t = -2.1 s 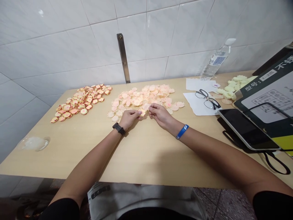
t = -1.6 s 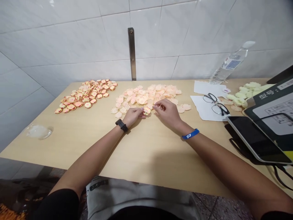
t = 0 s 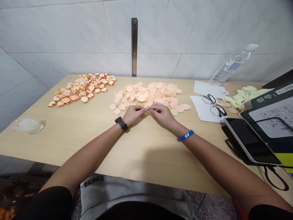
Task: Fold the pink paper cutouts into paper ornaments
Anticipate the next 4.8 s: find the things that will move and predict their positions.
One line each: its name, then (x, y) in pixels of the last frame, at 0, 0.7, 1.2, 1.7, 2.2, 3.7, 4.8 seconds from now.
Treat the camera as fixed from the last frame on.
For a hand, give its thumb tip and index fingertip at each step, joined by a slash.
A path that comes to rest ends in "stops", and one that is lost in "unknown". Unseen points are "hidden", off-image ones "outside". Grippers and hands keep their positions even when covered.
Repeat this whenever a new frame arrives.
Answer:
right hand: (149, 110)/(146, 112) (148, 111)/(143, 112) (149, 109)/(146, 111) (150, 108)/(151, 111) (158, 101)/(156, 103) (152, 106)/(149, 108) (152, 104)/(155, 108)

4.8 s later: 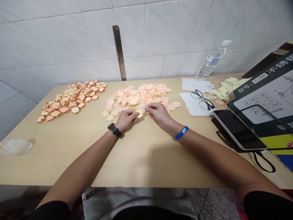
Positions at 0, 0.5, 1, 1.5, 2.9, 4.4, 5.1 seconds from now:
left hand: (142, 112)/(137, 119) (140, 112)/(135, 113) (142, 113)/(135, 116) (142, 111)/(136, 118) (143, 113)/(141, 115) (143, 113)/(139, 112) (141, 109)/(134, 119)
right hand: (144, 107)/(146, 111) (157, 100)/(151, 100) (156, 106)/(148, 104) (138, 115)/(137, 116) (158, 107)/(148, 106) (151, 103)/(150, 108) (138, 115)/(138, 115)

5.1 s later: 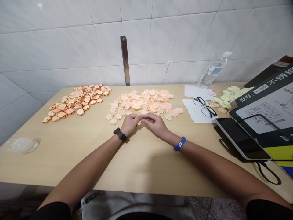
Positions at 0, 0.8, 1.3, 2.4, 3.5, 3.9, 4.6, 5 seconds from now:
red-edged paper flower stack: (140, 122) (143, 123) (145, 119) (143, 118) (144, 119) stops
left hand: (145, 114)/(138, 123) (147, 117)/(142, 123) (146, 118)/(143, 121) (144, 116)/(143, 118) (145, 118)/(143, 121) (144, 118)/(143, 120) (140, 113)/(137, 116) (143, 115)/(141, 114)
right hand: (142, 120)/(141, 120) (143, 119)/(144, 121) (147, 114)/(148, 118) (145, 117)/(147, 119) (144, 118)/(146, 124) stops

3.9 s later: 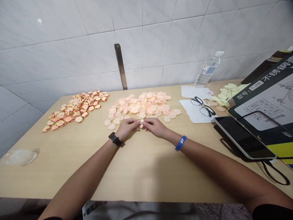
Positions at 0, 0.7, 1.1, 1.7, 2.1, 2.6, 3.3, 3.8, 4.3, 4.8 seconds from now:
red-edged paper flower stack: (141, 125) (141, 123) (142, 124) (143, 121) (136, 138) stops
pink paper cutout: hidden hidden hidden (132, 120) (135, 123) (137, 122) (139, 122) (139, 121) (139, 121) (135, 118)
left hand: (142, 121)/(141, 124) (138, 117)/(135, 121) (141, 118)/(139, 118) (135, 117)/(134, 120) (138, 118)/(136, 121) (141, 121)/(137, 122) (143, 122)/(140, 125) (139, 118)/(140, 124) (140, 119)/(137, 122) (134, 114)/(133, 118)
right hand: (142, 122)/(145, 129) (142, 121)/(144, 126) (142, 123)/(144, 128) (145, 121)/(146, 127) (140, 133)/(136, 136) (146, 123)/(140, 122) (141, 123)/(141, 123) (143, 122)/(141, 123) stops

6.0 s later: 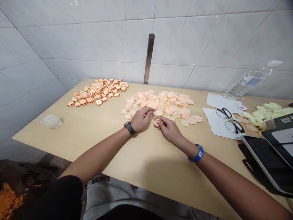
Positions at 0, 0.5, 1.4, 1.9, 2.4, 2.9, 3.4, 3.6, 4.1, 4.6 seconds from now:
red-edged paper flower stack: (157, 123) (157, 122) (157, 122) (154, 122) (156, 121) (155, 120) (148, 113) (147, 112) (149, 115) (156, 119)
pink paper cutout: hidden hidden hidden hidden hidden hidden hidden hidden (173, 113) (162, 117)
left hand: (152, 112)/(156, 113) (158, 120)/(153, 125) (161, 122)/(156, 123) (161, 116)/(153, 123) (160, 117)/(155, 119) (159, 115)/(153, 120) (150, 106)/(146, 109) (152, 108)/(147, 108) (155, 112)/(151, 113) (160, 113)/(157, 118)
right hand: (157, 122)/(155, 124) (159, 120)/(159, 122) (162, 118)/(159, 118) (157, 121)/(157, 120) (156, 123)/(155, 119) (160, 122)/(155, 123) (160, 125)/(156, 125) (166, 115)/(164, 111) (177, 114)/(169, 110) (170, 117)/(162, 116)

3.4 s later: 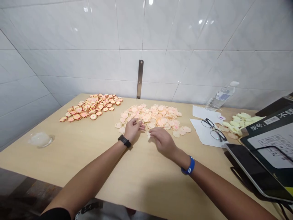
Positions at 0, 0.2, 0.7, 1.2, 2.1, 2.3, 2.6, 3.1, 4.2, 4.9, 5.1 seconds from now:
red-edged paper flower stack: (141, 126) (140, 125) (142, 128) (148, 131) (145, 132) (145, 130) (145, 132) (147, 130) (147, 131) (143, 127) (149, 128)
pink paper cutout: hidden hidden (164, 125) (154, 129) (151, 130) (151, 130) (151, 130) (152, 128) hidden hidden hidden
left hand: (143, 119)/(140, 122) (144, 121)/(140, 121) (147, 124)/(144, 126) (152, 126)/(150, 131) (149, 126)/(148, 127) (149, 127)/(146, 126) (149, 126)/(146, 130) (152, 130)/(147, 127) (153, 136)/(153, 132) (147, 126)/(144, 123) (150, 129)/(148, 128)
right hand: (153, 137)/(150, 138) (157, 127)/(156, 123) (168, 126)/(161, 123) (161, 129)/(154, 128) (157, 132)/(151, 132) (157, 132)/(151, 131) (157, 131)/(151, 131) (158, 130)/(151, 130) (152, 133)/(148, 133) (149, 136)/(146, 130) (150, 134)/(146, 133)

